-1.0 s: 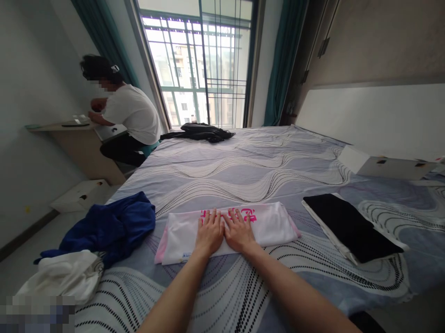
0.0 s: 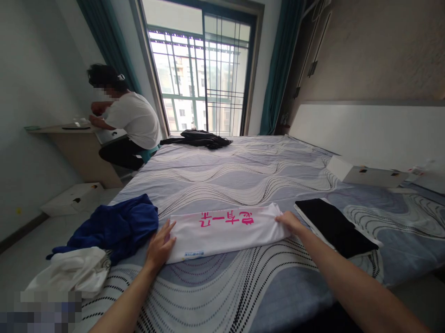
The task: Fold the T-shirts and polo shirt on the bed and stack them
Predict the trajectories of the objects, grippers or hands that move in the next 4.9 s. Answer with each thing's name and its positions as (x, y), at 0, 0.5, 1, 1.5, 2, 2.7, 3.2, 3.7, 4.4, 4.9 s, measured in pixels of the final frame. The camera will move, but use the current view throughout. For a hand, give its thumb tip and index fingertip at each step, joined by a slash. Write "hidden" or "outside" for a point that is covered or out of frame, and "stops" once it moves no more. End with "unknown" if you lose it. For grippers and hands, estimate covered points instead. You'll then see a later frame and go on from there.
white T-shirt with pink print: (224, 231) (207, 232) (193, 237) (200, 237) (201, 234) (229, 257) (231, 258) (228, 259) (230, 256) (227, 259)
left hand: (173, 236)/(176, 222) (173, 239)/(178, 229) (169, 238)/(173, 223) (182, 244)/(181, 246) (181, 240)/(180, 245) (210, 239)/(204, 242) (224, 237)/(220, 244) (212, 236)/(207, 242) (202, 253)/(201, 258) (203, 246)/(196, 252)

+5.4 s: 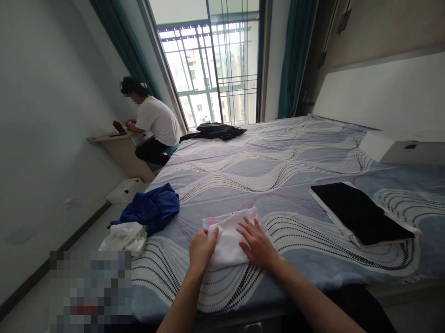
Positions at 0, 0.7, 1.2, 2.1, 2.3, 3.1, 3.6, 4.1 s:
white T-shirt with pink print: (229, 239) (235, 239) (237, 238) (232, 240) (235, 237) (338, 215) (328, 213) (333, 214)
left hand: (215, 229)/(211, 235) (225, 224)/(220, 214) (228, 232)/(224, 218) (215, 230)/(213, 235) (218, 223)/(216, 225) (356, 191)/(353, 182) (351, 187)/(346, 180) (350, 198)/(351, 191)
right hand: (242, 243)/(235, 229) (244, 223)/(243, 210) (239, 227)/(240, 212) (254, 223)/(258, 224) (262, 221)/(263, 224) (372, 226)/(372, 225) (364, 205)/(373, 200) (366, 207)/(375, 203)

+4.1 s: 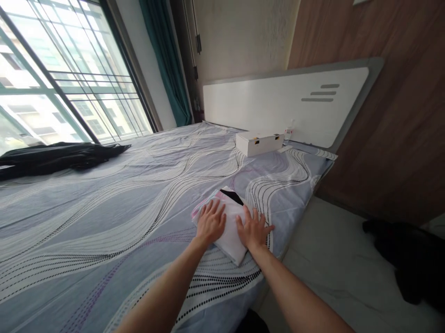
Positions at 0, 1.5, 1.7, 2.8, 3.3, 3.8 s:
white T-shirt with pink print: (228, 228) (237, 215) stops
right hand: (239, 217)/(245, 208) outside unknown

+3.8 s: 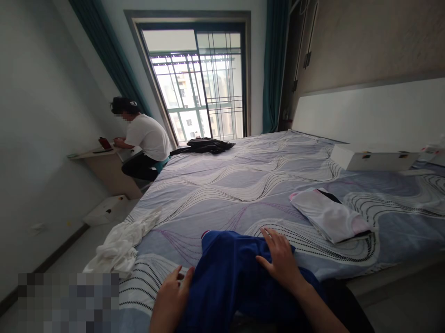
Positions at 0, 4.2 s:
blue polo shirt: (236, 277) (232, 254)
right hand: (261, 257)/(258, 240) (244, 305)/(249, 308)

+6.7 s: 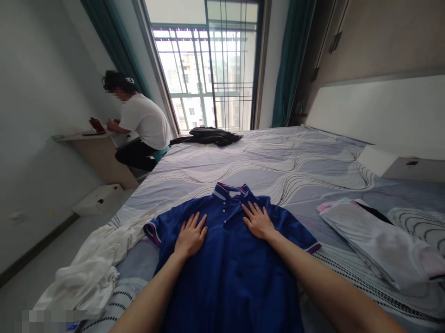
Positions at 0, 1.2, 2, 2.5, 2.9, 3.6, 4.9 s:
blue polo shirt: (231, 264) (246, 302) (237, 266) (235, 239) (234, 235) (238, 254) (250, 311)
left hand: (206, 225)/(207, 214) outside/(177, 331) (225, 210)/(223, 202) (206, 193)/(203, 195) (210, 183)/(207, 181) (223, 234)/(224, 219) outside
right hand: (244, 216)/(243, 204) (335, 305)/(332, 276) (239, 211)/(235, 201) (256, 183)/(259, 183) (254, 177)/(256, 175) (248, 231)/(248, 216) outside

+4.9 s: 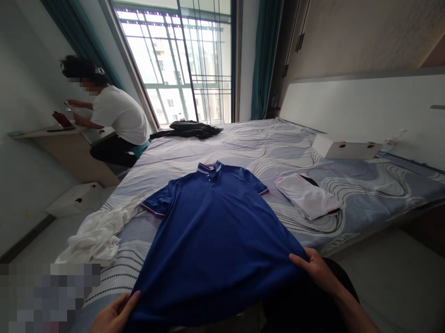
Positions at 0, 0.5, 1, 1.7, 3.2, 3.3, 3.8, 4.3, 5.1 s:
blue polo shirt: (217, 240) (220, 242) (217, 231) (213, 214) (215, 203) (216, 203) (216, 207) (214, 201) (207, 200)
right hand: (291, 257)/(289, 262) (303, 281)/(308, 288) (277, 249)/(275, 234) (218, 186)/(220, 179) (259, 164)/(262, 166) (262, 165)/(264, 165) (257, 194)/(265, 193) (262, 176)/(265, 180) (234, 198)/(236, 184)

